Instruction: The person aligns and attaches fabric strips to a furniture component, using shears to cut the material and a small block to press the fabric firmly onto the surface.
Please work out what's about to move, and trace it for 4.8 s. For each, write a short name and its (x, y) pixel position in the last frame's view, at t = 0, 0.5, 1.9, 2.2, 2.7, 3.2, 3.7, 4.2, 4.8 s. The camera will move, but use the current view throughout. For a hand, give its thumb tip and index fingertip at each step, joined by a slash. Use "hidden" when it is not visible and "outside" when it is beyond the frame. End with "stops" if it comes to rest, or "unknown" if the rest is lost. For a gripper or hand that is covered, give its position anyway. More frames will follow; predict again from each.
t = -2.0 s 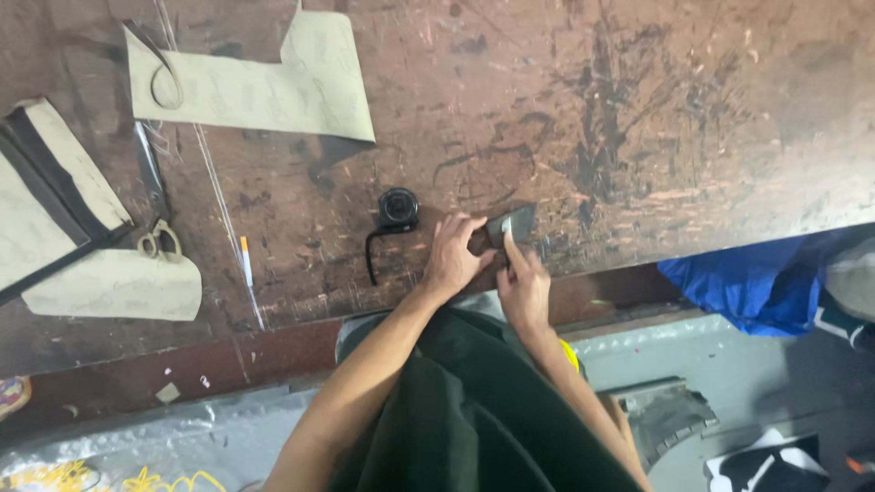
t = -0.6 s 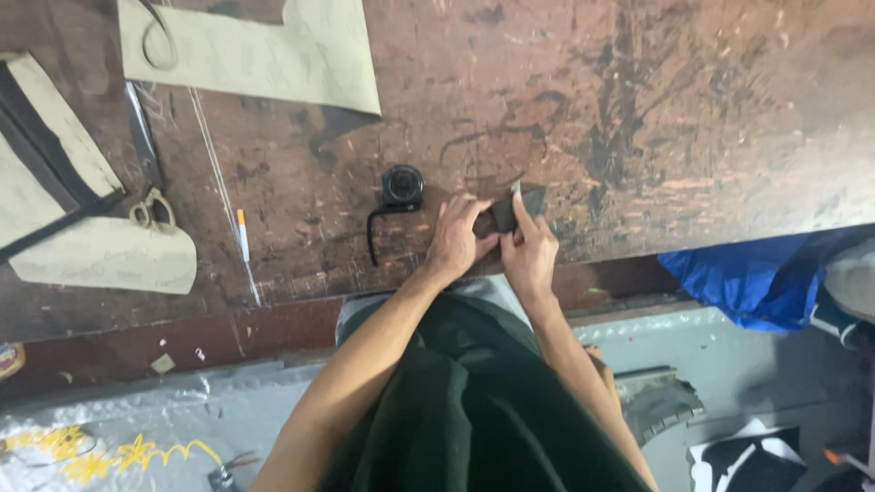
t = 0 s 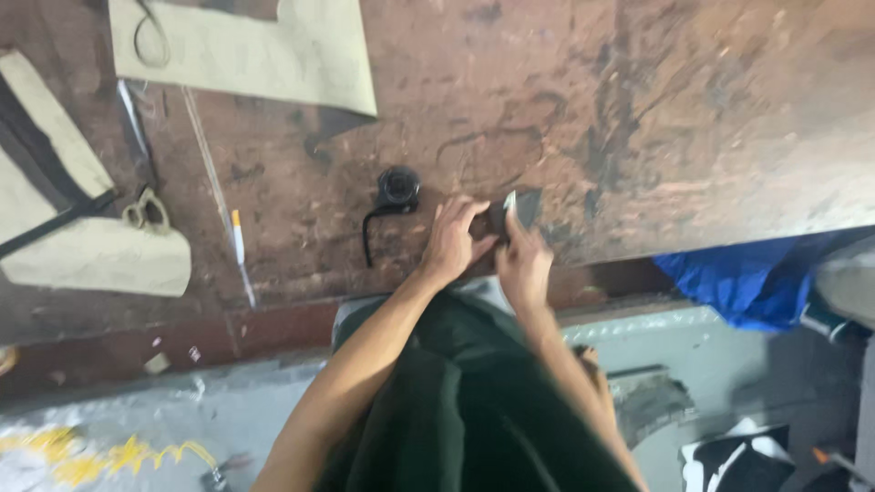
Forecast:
flat metal blade: (511, 204) (515, 185) outside outside outside outside outside outside outside
long cream fabric panel with dark trim: (30, 153) (30, 153) (30, 153) (30, 153) (30, 153) (30, 153) (51, 208) (43, 206) (37, 210)
left hand: (494, 246)/(487, 209) (495, 241)/(487, 205) outside outside outside outside outside outside outside
right hand: (504, 256)/(510, 215) (505, 246)/(513, 207) outside outside outside outside outside outside outside

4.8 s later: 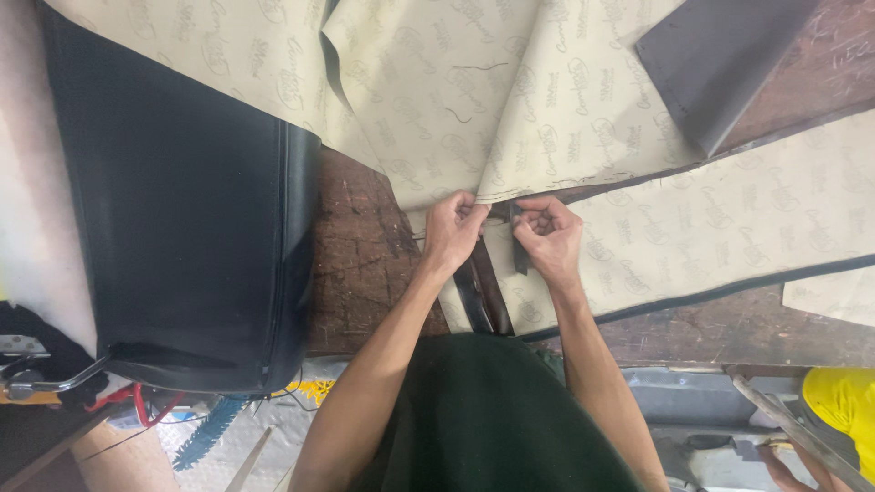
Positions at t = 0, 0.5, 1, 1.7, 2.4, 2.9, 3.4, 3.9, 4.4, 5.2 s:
flat metal blade: (518, 242) (516, 247) (507, 238) (510, 246) (503, 248) (502, 245) (494, 242) (503, 243) (491, 249) (487, 251)
long cream fabric panel with dark trim: (690, 225) (683, 230) (681, 232) (685, 232) (678, 233) (678, 234) (673, 234) (677, 234) (675, 232) (668, 234)
left hand: (486, 205)/(485, 212) (475, 204)/(475, 209) (473, 204)/(473, 211) (492, 214)/(485, 211) (479, 213)/(475, 218) (467, 212)/(463, 215) (462, 211)/(459, 215) (483, 220)/(469, 220) (472, 215)/(465, 217) (467, 215)/(460, 219)
right hand: (515, 218)/(519, 203) (511, 222)/(513, 208) (508, 218)/(512, 204) (512, 217)/(513, 209) (503, 217)/(506, 209) (498, 217)/(502, 207) (494, 215)/(498, 203) (508, 222)/(511, 207) (492, 222)/(494, 213) (486, 221)/(489, 211)

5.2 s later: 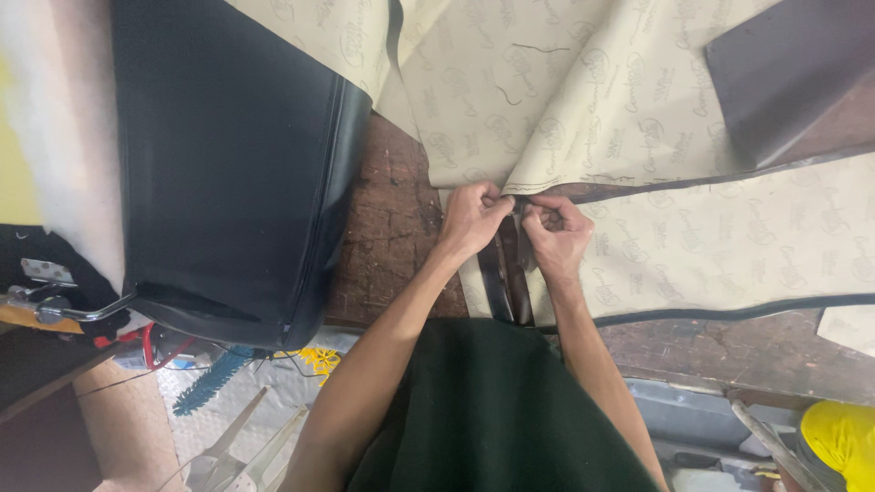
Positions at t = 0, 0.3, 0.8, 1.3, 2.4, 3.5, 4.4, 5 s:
long cream fabric panel with dark trim: (711, 246) (707, 245) (702, 244) (701, 244) (692, 244) (700, 249) (691, 245) (690, 244)
left hand: (510, 200)/(501, 203) (511, 200)/(501, 203) (492, 195)/(485, 198) (494, 193)/(487, 197) (479, 192)/(475, 195) (498, 205)/(481, 196) (486, 202)/(480, 202) (464, 192)/(460, 194)
right hand: (528, 209)/(533, 199) (529, 209)/(534, 199) (531, 205)/(534, 194) (522, 204)/(525, 197) (518, 200)/(518, 193) (527, 210)/(527, 201) (509, 205)/(509, 201) (515, 203)/(514, 194)

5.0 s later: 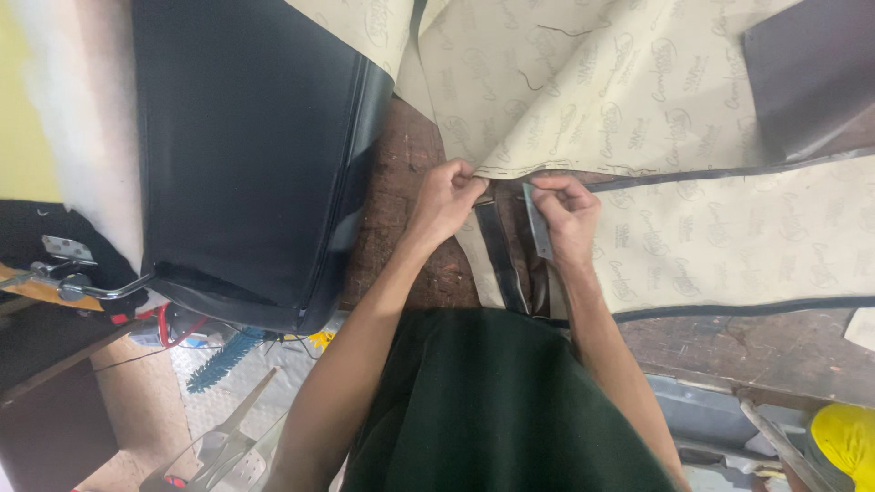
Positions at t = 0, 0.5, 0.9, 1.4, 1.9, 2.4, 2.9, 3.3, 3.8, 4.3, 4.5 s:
flat metal blade: (537, 223) (516, 249) (485, 253) (488, 248) (498, 223) (495, 217) (493, 216) (500, 230) (498, 236) (493, 217) (492, 216)
large cream-backed upholstery sheet: (566, 79) (566, 79) (549, 93) (548, 87) (550, 84) (541, 90) (538, 91) stops
long cream fabric panel with dark trim: (722, 241) (711, 252) (681, 252) (665, 256) (656, 250) (624, 232) (617, 228) (617, 234) (619, 240) (611, 239) (608, 238)
left hand: (486, 180)/(480, 182) (496, 193)/(484, 188) (492, 192)/(481, 181) (508, 193)/(499, 185) (507, 192)/(500, 197) (504, 188)/(502, 192) (504, 188)/(508, 189) (502, 190)/(501, 192) (509, 199)/(499, 197) (506, 192)/(508, 193) (506, 193)/(508, 194)
right hand: (538, 193)/(537, 184) (521, 221)/(520, 213) (500, 230)/(505, 223) (502, 239)/(507, 232) (519, 213)/(524, 209) (513, 207)/(518, 203) (512, 205)/(518, 202) (522, 223)/(530, 222) (515, 232)/(526, 230) (511, 211)/(518, 210) (510, 210)/(517, 210)

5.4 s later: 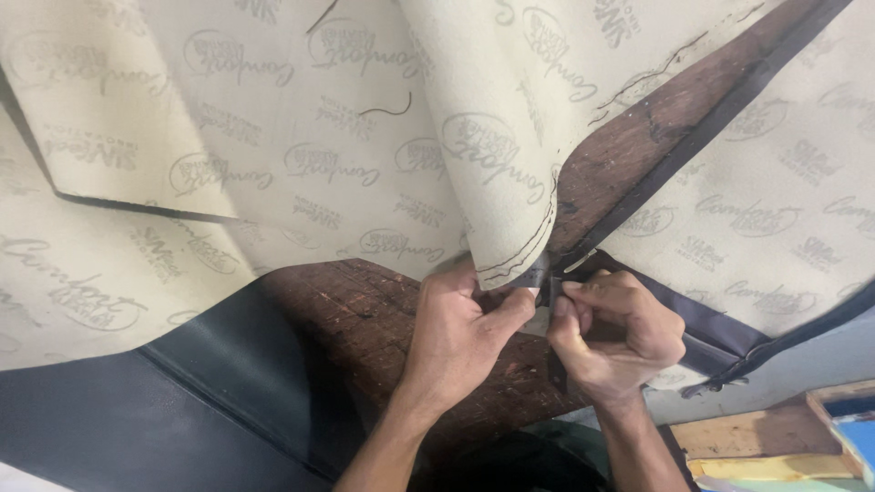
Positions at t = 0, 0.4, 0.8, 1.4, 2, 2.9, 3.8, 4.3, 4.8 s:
flat metal blade: (554, 332) (554, 330) (560, 334) (553, 332) (559, 335) (579, 344) (580, 360) (557, 348) (562, 338)
large cream-backed upholstery sheet: (427, 123) (430, 120) (430, 122) (430, 121) (430, 125) (434, 126) (434, 120) (417, 85) (423, 101)
long cream fabric panel with dark trim: (768, 198) (768, 199) (766, 204) (763, 203) (759, 204) (765, 204) (790, 195) (828, 173) (818, 181)
left hand: (531, 292)/(536, 282) (535, 295)/(538, 286) (528, 295)/(534, 281) (531, 298)/(536, 288) (519, 296)/(527, 277) (528, 318)/(517, 300) (528, 282)/(510, 279) (524, 298)/(506, 288) (521, 303)/(501, 288)
right hand: (567, 291)/(577, 287) (566, 287)/(574, 280) (571, 289)/(579, 282) (566, 288)/(573, 280) (569, 293)/(578, 287) (590, 308)/(605, 296) (594, 322)/(608, 312) (565, 305)/(577, 291) (565, 300)/(576, 291)

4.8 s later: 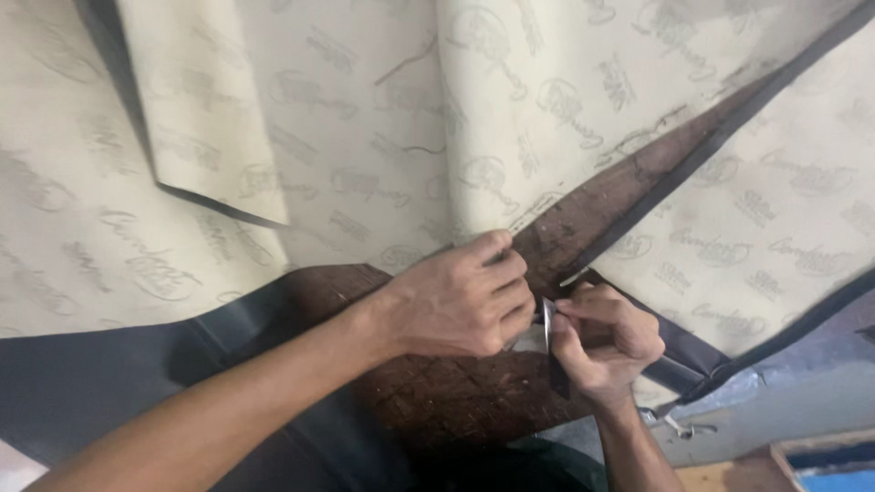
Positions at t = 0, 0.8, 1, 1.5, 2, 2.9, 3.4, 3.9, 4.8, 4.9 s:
flat metal blade: (554, 347) (548, 353) (549, 356) (566, 335) (564, 358) (537, 356) (541, 354) (539, 358) (565, 371) (557, 375)
large cream-backed upholstery sheet: (451, 137) (456, 153) (459, 154) (456, 153) (456, 159) (458, 164) stops
long cream fabric panel with dark trim: (759, 225) (713, 236) (706, 238) (712, 233) (719, 233) (701, 250) (694, 246) (693, 250) (698, 246) (692, 243)
left hand: (522, 312)/(504, 299) (514, 310)/(492, 304) (512, 318)/(490, 311) (522, 313)/(518, 304) (534, 335)/(522, 318) (521, 312)/(513, 332) (518, 314)/(510, 331) (519, 315)/(509, 335) (526, 306)/(525, 301) (524, 308)/(524, 307)
right hand: (558, 315)/(568, 307) (548, 310)/(549, 300) (550, 310)/(553, 301) (583, 317)/(597, 292) (576, 335)/(587, 319) (545, 319)/(555, 315) (549, 320)/(557, 317) (548, 320)/(556, 315) (579, 338)/(591, 327) (575, 337)/(589, 326)

